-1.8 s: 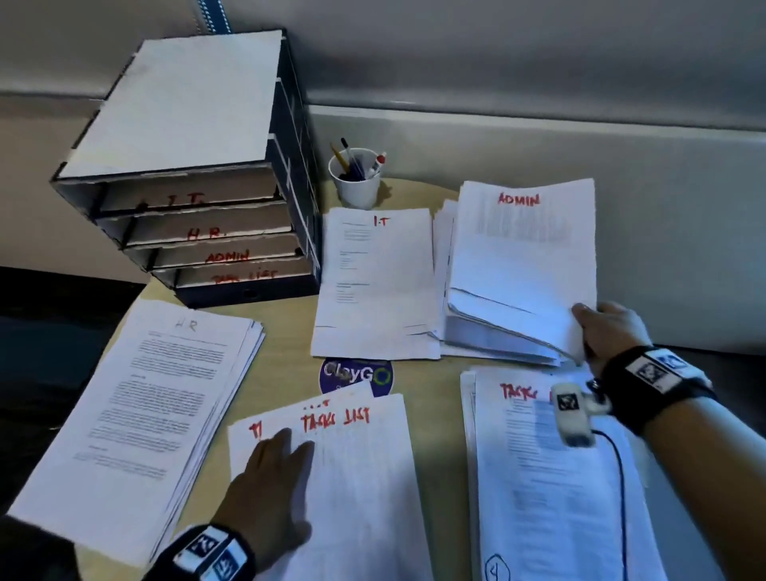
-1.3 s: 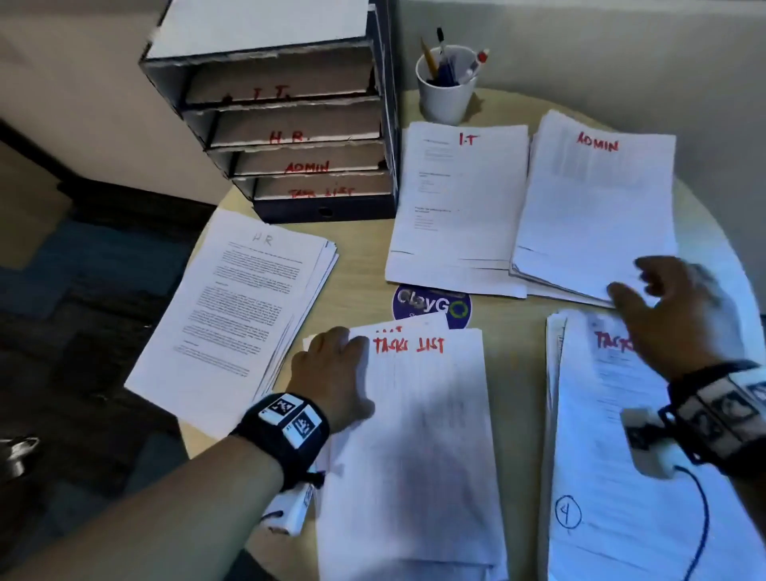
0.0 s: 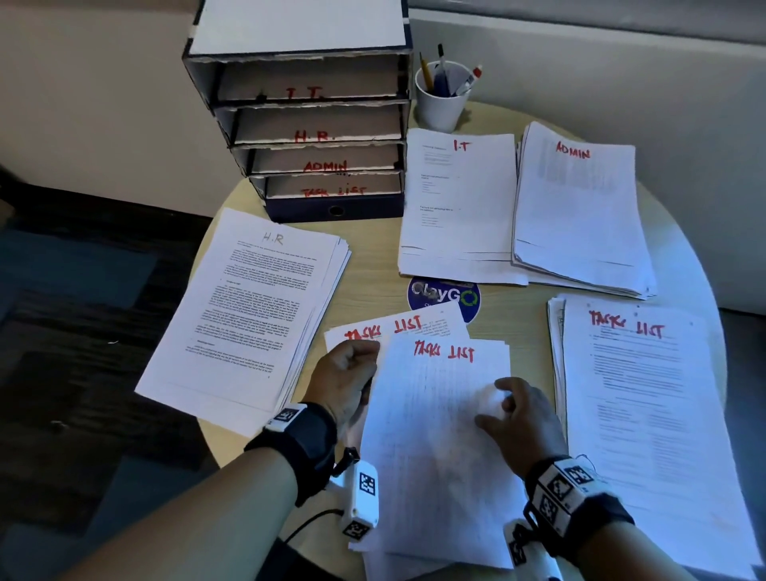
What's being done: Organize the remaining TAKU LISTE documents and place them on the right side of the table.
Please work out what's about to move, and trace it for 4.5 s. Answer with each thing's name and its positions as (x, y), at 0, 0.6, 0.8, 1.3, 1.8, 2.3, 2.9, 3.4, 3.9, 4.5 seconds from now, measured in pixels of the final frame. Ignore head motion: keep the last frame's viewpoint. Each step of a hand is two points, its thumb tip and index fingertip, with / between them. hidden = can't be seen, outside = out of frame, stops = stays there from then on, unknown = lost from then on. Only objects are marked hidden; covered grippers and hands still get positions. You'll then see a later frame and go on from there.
stack of TASK LIST papers: (436, 448) (445, 453) (448, 453) (451, 438) (445, 471) (445, 466) (444, 479) (446, 485) (472, 482) (468, 485)
left hand: (376, 365)/(380, 349) (383, 383)/(398, 375) (384, 385)/(396, 375) (380, 377)/(387, 368) (367, 381)/(379, 366) (361, 382)/(367, 345) (360, 358)/(361, 331) (354, 352)/(357, 344) (381, 369)/(391, 346) (388, 375)/(374, 354)
right hand: (477, 415)/(497, 381) (483, 409)/(513, 370) (499, 391)/(514, 374) (526, 390)/(526, 386) (536, 428)/(542, 420) (504, 415)/(516, 378) (486, 475)/(484, 450) (485, 473)/(480, 445) (520, 440)/(530, 426) (517, 473)/(516, 451)

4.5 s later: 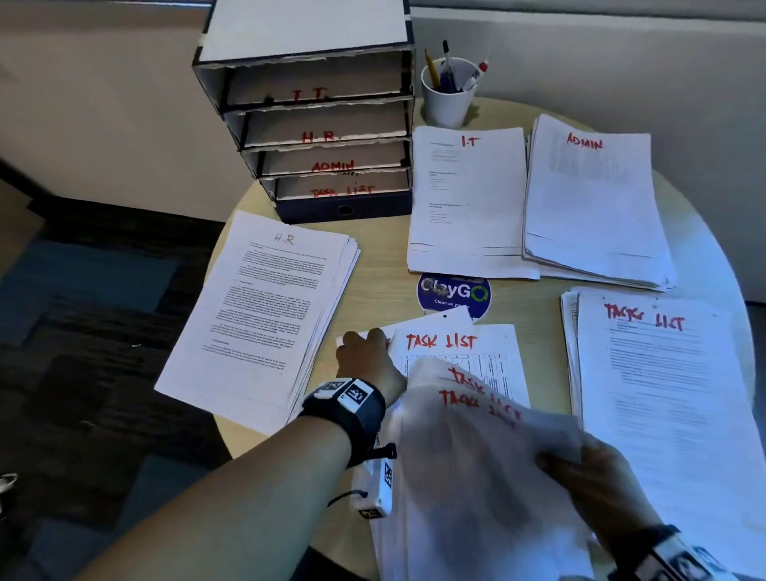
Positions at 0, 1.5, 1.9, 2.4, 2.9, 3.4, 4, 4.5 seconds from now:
stack of TASK LIST papers: (479, 479) hidden hidden hidden (457, 394) (434, 412) (546, 206) (460, 346)

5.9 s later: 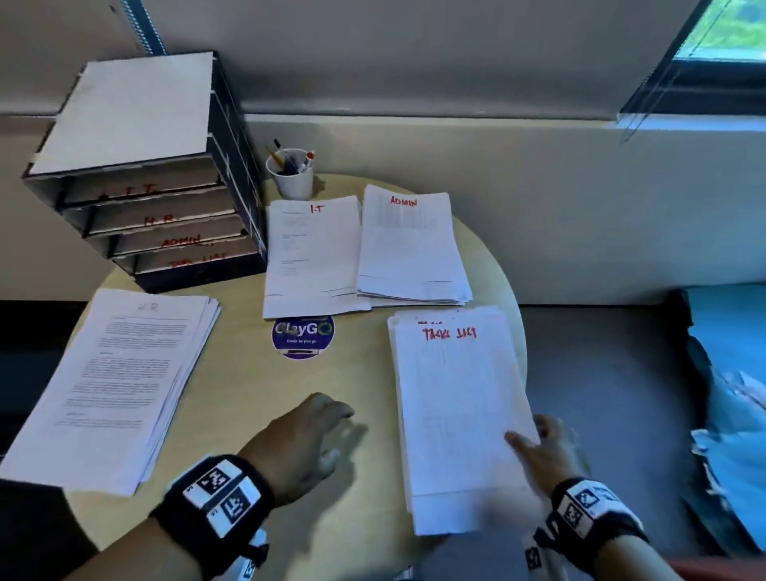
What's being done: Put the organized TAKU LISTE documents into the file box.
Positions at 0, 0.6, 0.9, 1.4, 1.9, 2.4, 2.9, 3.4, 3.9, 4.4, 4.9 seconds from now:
stack of TASK LIST papers: (461, 419) (464, 438) (365, 466) (267, 308) (261, 352) (266, 354) (244, 307) (302, 372) (287, 380) (303, 397) (294, 290)
left hand: (339, 456)/(353, 415) (320, 463)/(335, 420) (343, 403)/(353, 380) (183, 346)/(191, 327) (185, 355)/(169, 327) (199, 373)/(197, 345) (173, 330)/(194, 310) (159, 384)/(187, 349) (177, 404)/(183, 379) (214, 373)/(214, 369) (224, 347)/(227, 319)
right hand: (508, 435)/(530, 425) (514, 442)/(515, 431) (376, 372)/(380, 380) (304, 380)/(331, 336) (281, 364)/(286, 345) (288, 359)/(295, 334) (327, 389)/(337, 373) (366, 390)/(375, 348) (375, 399)/(369, 387) (361, 378)/(349, 373) (318, 319)/(319, 304)

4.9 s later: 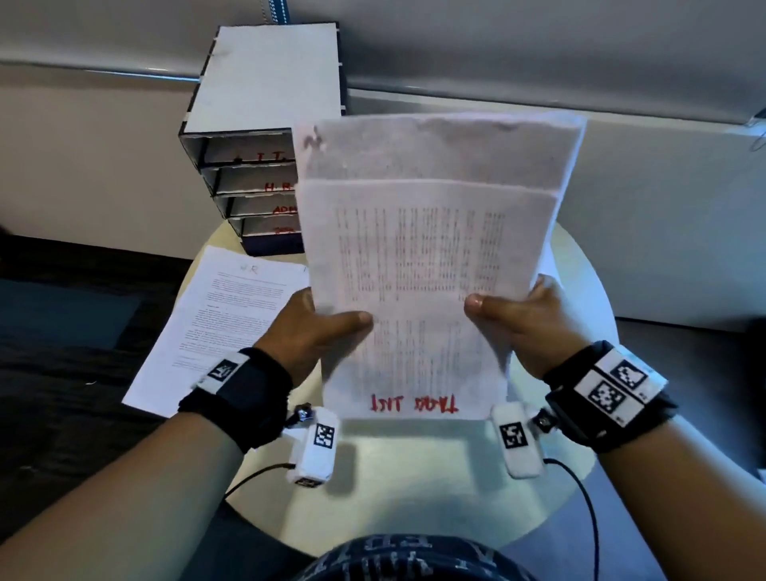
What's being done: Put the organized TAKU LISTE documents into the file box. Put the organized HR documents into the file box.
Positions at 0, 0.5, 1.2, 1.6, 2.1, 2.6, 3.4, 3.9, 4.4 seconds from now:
stack of TASK LIST papers: (425, 270) (400, 328) (365, 329) (310, 317) (305, 283) (289, 243) (282, 230) stops
stack of HR papers: (215, 329) (215, 329) (215, 329) (215, 329) (215, 329) (215, 329) (236, 346) (286, 357) (372, 376)
left hand: (371, 317)/(366, 290) (366, 352)/(357, 337) (337, 348)/(333, 330) (260, 302)/(268, 284) (255, 263)/(259, 248) (263, 281)/(277, 281) (189, 349)/(165, 358) unknown
right hand: (465, 302)/(470, 287) (436, 369)/(442, 359) (430, 387)/(424, 371) (355, 354)/(362, 345) (351, 324)/(356, 317) (333, 257)/(336, 265) (328, 259)/(322, 250) unknown

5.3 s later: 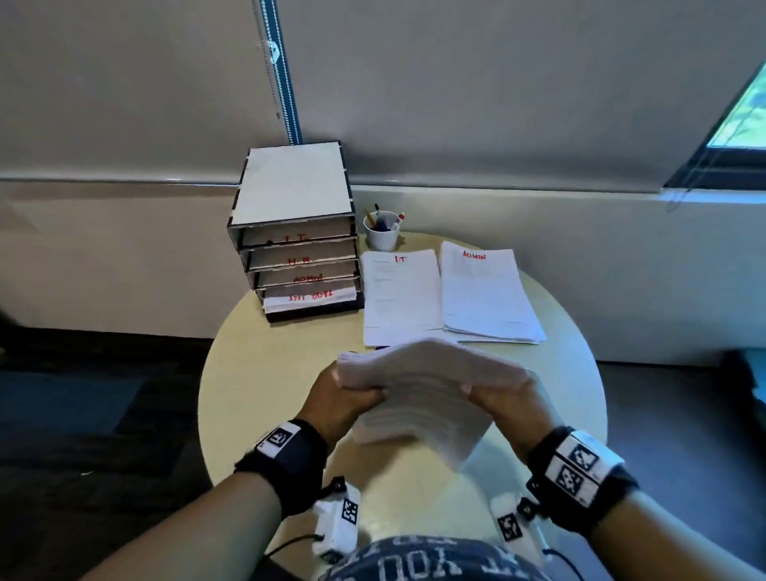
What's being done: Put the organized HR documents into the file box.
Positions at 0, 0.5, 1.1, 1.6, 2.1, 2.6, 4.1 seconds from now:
stack of HR papers: (425, 395) (433, 401) (436, 334) (442, 390) (429, 421) (450, 415) (311, 339)
left hand: (387, 392)/(389, 365) (388, 411)/(387, 402) (381, 357)/(385, 345) (355, 388)/(352, 368) (345, 426)/(347, 413) (410, 347)/(409, 350) (283, 353)/(289, 348)
right hand: (463, 389)/(462, 370) (465, 423)/(467, 417) (512, 360)/(508, 340) (517, 384)/(521, 377) (511, 435)/(505, 426) (470, 395)/(470, 395) (368, 373)/(360, 361)

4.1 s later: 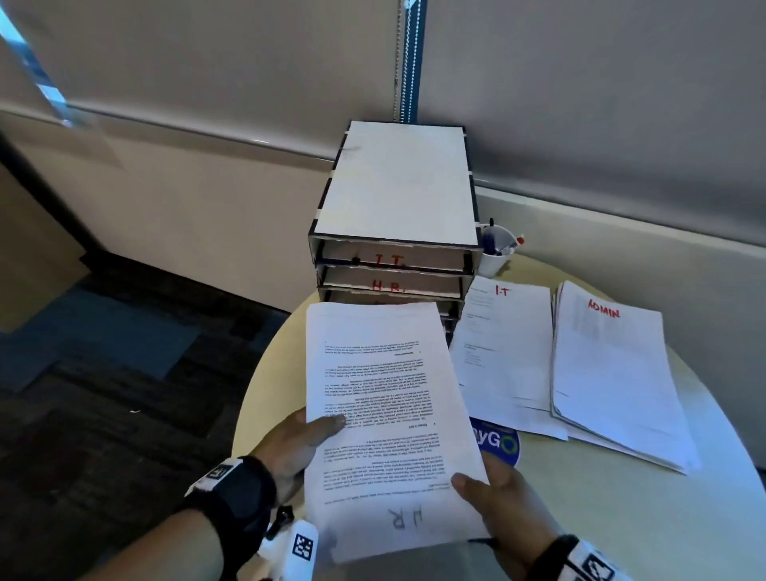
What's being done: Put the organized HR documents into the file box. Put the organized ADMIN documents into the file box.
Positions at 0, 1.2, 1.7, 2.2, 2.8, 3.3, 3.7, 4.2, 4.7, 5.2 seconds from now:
stack of HR papers: (389, 425) (401, 408) (402, 372) (396, 306) (396, 289) (396, 289) (396, 289) (396, 289) (396, 289) hidden
stack of ADMIN papers: (616, 371) (616, 371) (616, 371) (616, 371) (616, 371) hidden hidden hidden hidden (512, 407)
left hand: (346, 422)/(354, 408) (335, 354)/(348, 340) (337, 349)/(356, 335) (384, 329)/(382, 326) (389, 317)/(384, 308) unknown
right hand: (454, 484)/(445, 460) (457, 475)/(456, 443) (466, 416)/(455, 397) (492, 339)/(483, 349) (627, 475)/(621, 480) unknown

